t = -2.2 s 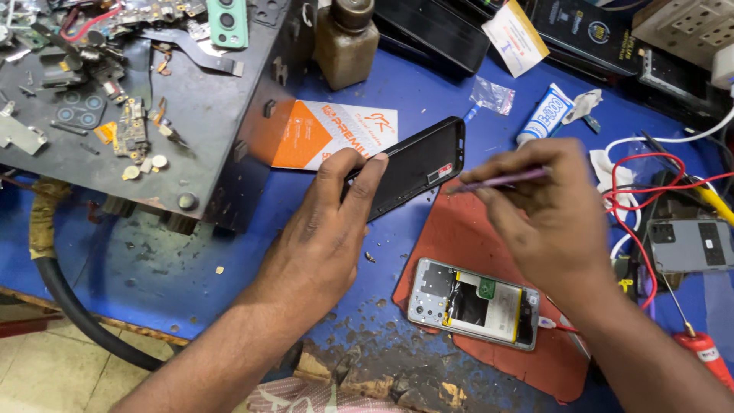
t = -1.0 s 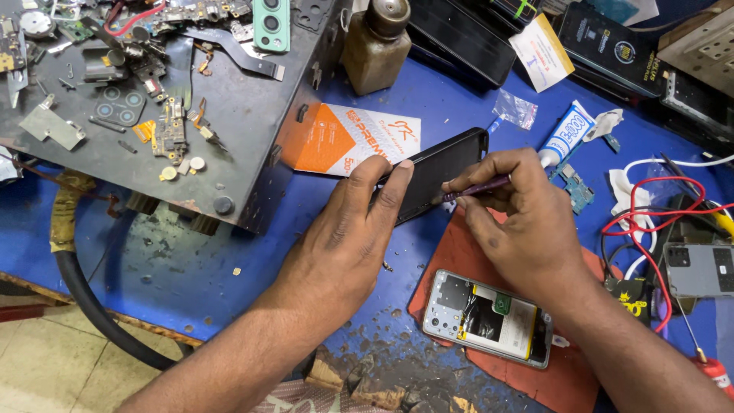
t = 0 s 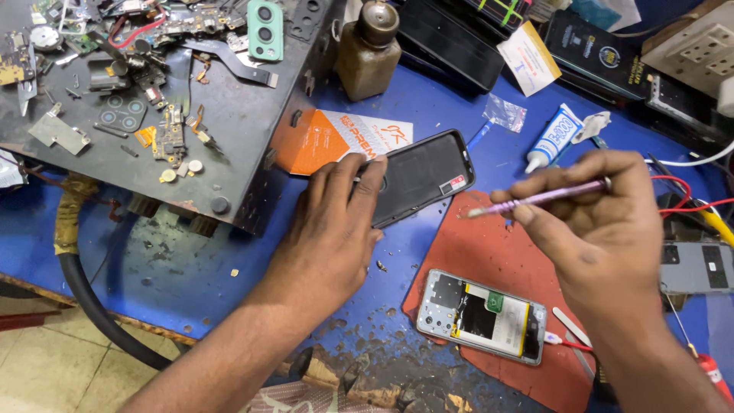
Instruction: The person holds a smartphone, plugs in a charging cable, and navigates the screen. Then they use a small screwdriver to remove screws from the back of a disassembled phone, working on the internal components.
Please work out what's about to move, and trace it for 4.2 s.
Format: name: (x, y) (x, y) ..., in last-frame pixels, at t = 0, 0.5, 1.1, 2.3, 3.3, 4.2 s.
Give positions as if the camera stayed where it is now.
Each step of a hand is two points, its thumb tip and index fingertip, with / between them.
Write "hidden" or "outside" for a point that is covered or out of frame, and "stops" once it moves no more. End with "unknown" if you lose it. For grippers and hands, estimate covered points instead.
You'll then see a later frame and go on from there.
purple precision screwdriver: (541, 197) (615, 322) (608, 371) (594, 328) (566, 328) hidden
left hand: (376, 236)/(377, 160) (463, 310)/(472, 250) (532, 370)/(532, 356) (521, 265)/(518, 255) (516, 318)/(510, 303) (512, 318)/(510, 307)
right hand: (527, 211)/(571, 178) (610, 339)/(657, 316) (597, 382)/(647, 371) (570, 333)/(622, 322) (543, 335)/(560, 314) (544, 337)/(560, 316)

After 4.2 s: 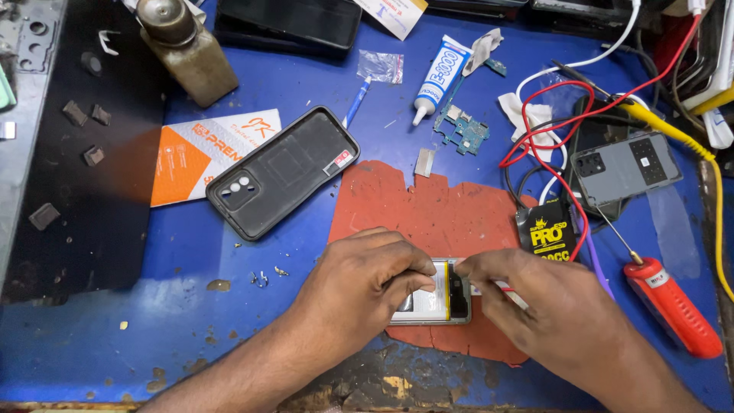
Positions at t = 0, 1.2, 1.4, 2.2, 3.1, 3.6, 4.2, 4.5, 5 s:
purple precision screwdriver: hidden (513, 287) (519, 286) (507, 263) hidden hidden (499, 257) (533, 289) (517, 291)
left hand: (427, 284)/(422, 273) (429, 286)/(426, 272) (428, 283)/(428, 270) (404, 298)/(418, 286) (405, 297)/(419, 284) (408, 294)/(420, 284) (424, 291)/(423, 280) stops
right hand: (471, 291)/(482, 266) (492, 297)/(543, 278) (498, 296)/(552, 276) (485, 275)/(518, 248) (470, 272)/(483, 248) (468, 274)/(479, 246) (473, 268)/(495, 235) (505, 296)/(570, 269) (492, 300)/(550, 279)

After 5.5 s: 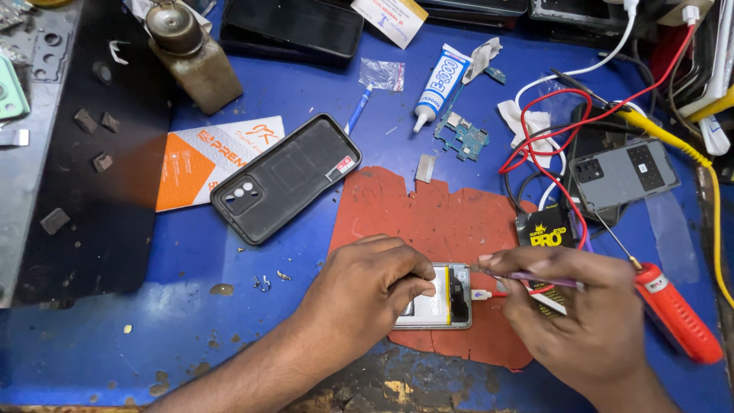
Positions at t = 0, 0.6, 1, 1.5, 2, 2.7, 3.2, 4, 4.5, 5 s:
purple precision screwdriver: (528, 276) (513, 270) hidden hidden hidden (505, 266) (520, 304) (514, 308) (508, 312) (519, 286)
left hand: (430, 287)/(423, 276) (428, 287)/(422, 276) (430, 291)/(423, 280) (431, 296)/(422, 285) (435, 305)/(417, 293) (444, 315)/(417, 296) (453, 318)/(416, 296) (446, 308)/(417, 289) (447, 310)/(420, 290) (427, 301)/(423, 276)
right hand: (508, 286)/(540, 261) (488, 279)/(515, 252) (486, 279)/(501, 258) (483, 282)/(494, 260) (482, 279)/(497, 256) (486, 277)/(506, 245) (497, 313)/(557, 291) (488, 316)/(549, 296) (482, 318)/(526, 297) (500, 293)/(526, 280)

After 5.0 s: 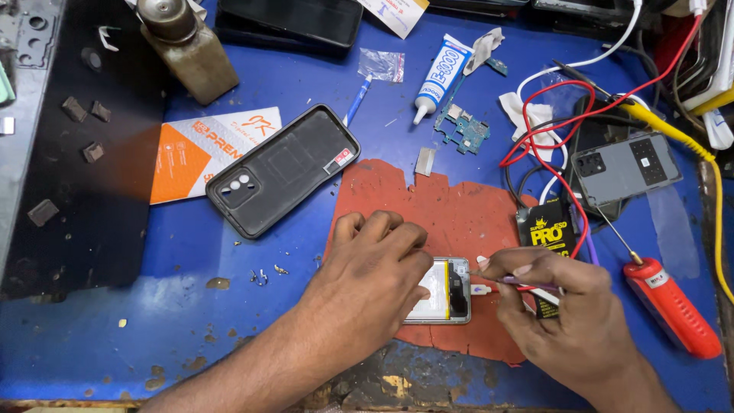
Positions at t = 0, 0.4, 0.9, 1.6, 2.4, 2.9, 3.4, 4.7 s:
purple precision screwdriver: (518, 281) (508, 284) hidden hidden (503, 278) (443, 143) (355, 146) (364, 145)
black phone case: (283, 171) (283, 171) (283, 171) (283, 171) (283, 171) (287, 171) (300, 171) (297, 173)
left hand: (425, 296)/(422, 270) (425, 295)/(421, 270) (424, 296)/(422, 270) (423, 296)/(421, 269) (424, 300)/(421, 274) (275, 225)/(231, 161) (281, 245)/(250, 169) (280, 241)/(253, 168)
right hand: (499, 288)/(525, 275) (491, 294)/(507, 282) (489, 295)/(497, 273) (484, 295)/(494, 273) (482, 289)/(500, 267) (428, 162)/(450, 117) (354, 162)/(348, 118) (363, 159)/(361, 121)

